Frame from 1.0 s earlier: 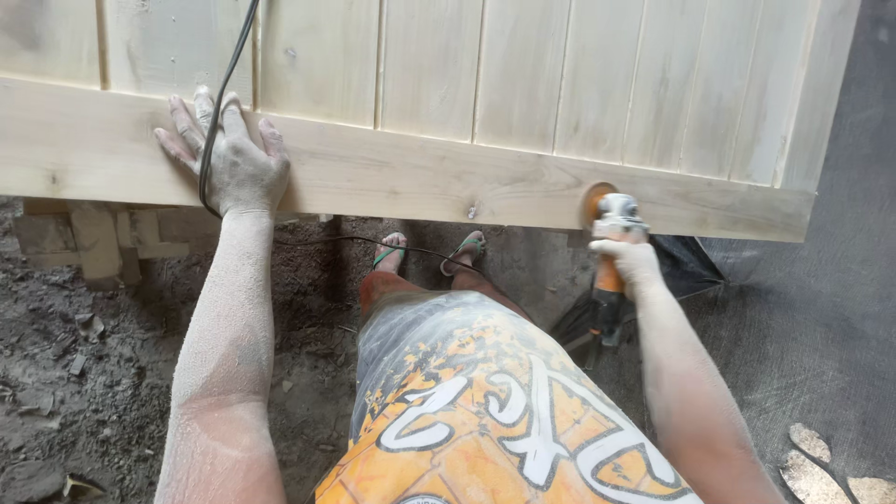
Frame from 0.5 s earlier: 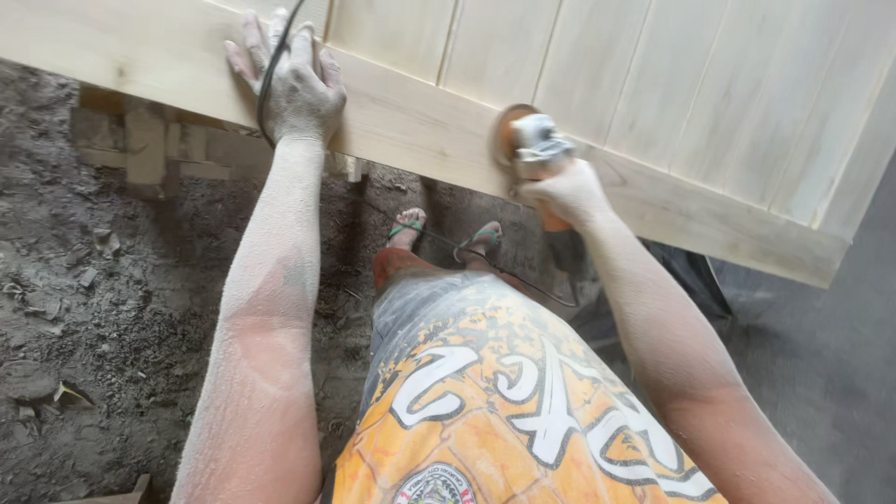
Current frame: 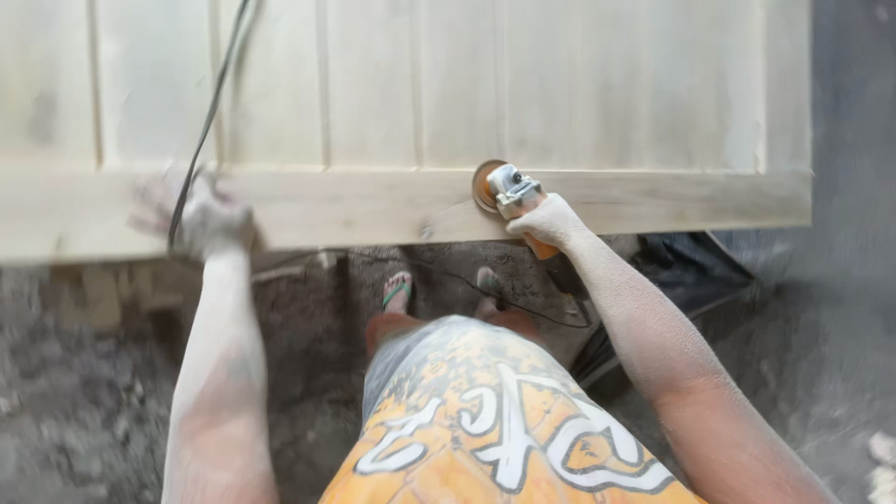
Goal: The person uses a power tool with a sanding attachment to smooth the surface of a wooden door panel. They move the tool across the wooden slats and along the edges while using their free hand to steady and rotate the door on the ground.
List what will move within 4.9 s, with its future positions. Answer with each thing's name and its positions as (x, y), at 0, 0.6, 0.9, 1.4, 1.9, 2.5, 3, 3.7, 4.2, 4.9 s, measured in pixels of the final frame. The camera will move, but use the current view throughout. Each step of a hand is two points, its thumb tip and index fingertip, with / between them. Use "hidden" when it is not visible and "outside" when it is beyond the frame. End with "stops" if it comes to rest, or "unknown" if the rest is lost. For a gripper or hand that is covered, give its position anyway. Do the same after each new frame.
orange and black corded angle grinder with sanding disc: (531, 220) (701, 212) (639, 141) (771, 147) (857, 108) (860, 177) (858, 184) (889, 175) (875, 183) (880, 125)
left hand: (222, 190)/(214, 166) (422, 209)/(380, 191) (447, 150)/(404, 126) (612, 182)/(593, 142) (705, 157)/(677, 135) (753, 191)/(721, 179) (765, 188)/(732, 173) (757, 181)/(727, 165) (757, 183)/(725, 169) (766, 182)/(736, 166)
right hand: (513, 231)/(524, 218) (688, 212)/(694, 206) (625, 139)/(633, 140) (762, 154)/(759, 151) (847, 119)/(844, 109) (865, 201)/(848, 184) (852, 201)/(839, 183) (880, 194)/(864, 183) (875, 204)/(855, 187) (869, 141)/(863, 136)

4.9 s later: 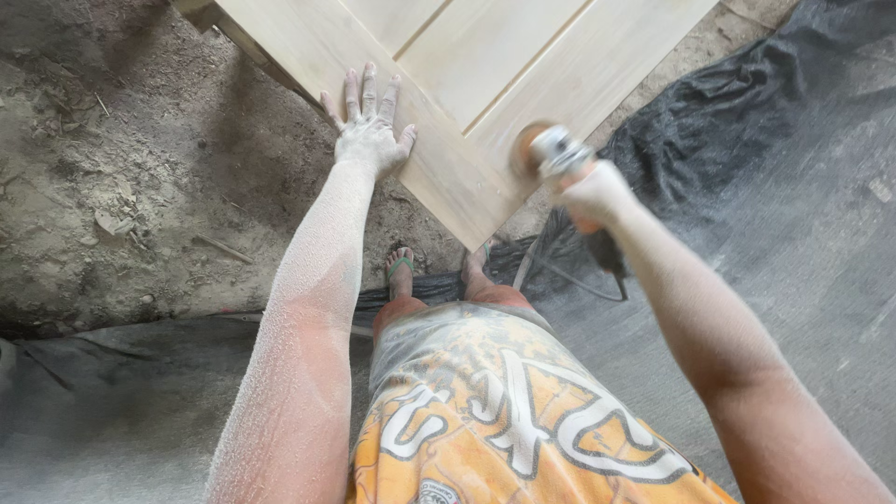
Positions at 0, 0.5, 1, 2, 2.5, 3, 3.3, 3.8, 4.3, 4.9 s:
orange and black corded angle grinder with sanding disc: (574, 185) (584, 99) outside (551, 187) (652, 103) outside (672, 63) (727, 179) (820, 201) (832, 169)
left hand: (411, 125)/(393, 75) (409, 101)/(382, 67) (403, 109)/(374, 73) (404, 110)/(378, 77) (406, 104)/(381, 75) (403, 112)/(378, 83) (404, 110)/(376, 80) (453, 128)/(448, 98) (550, 69)/(523, 52) (538, 35)/(529, 39)
right hand: (547, 189)/(557, 189) (569, 123)/(579, 108) outside (525, 199)/(536, 194) (630, 108)/(642, 101) outside (653, 72)/(658, 79) (706, 185)/(707, 164) (834, 188)/(824, 179) (851, 150)/(825, 150)

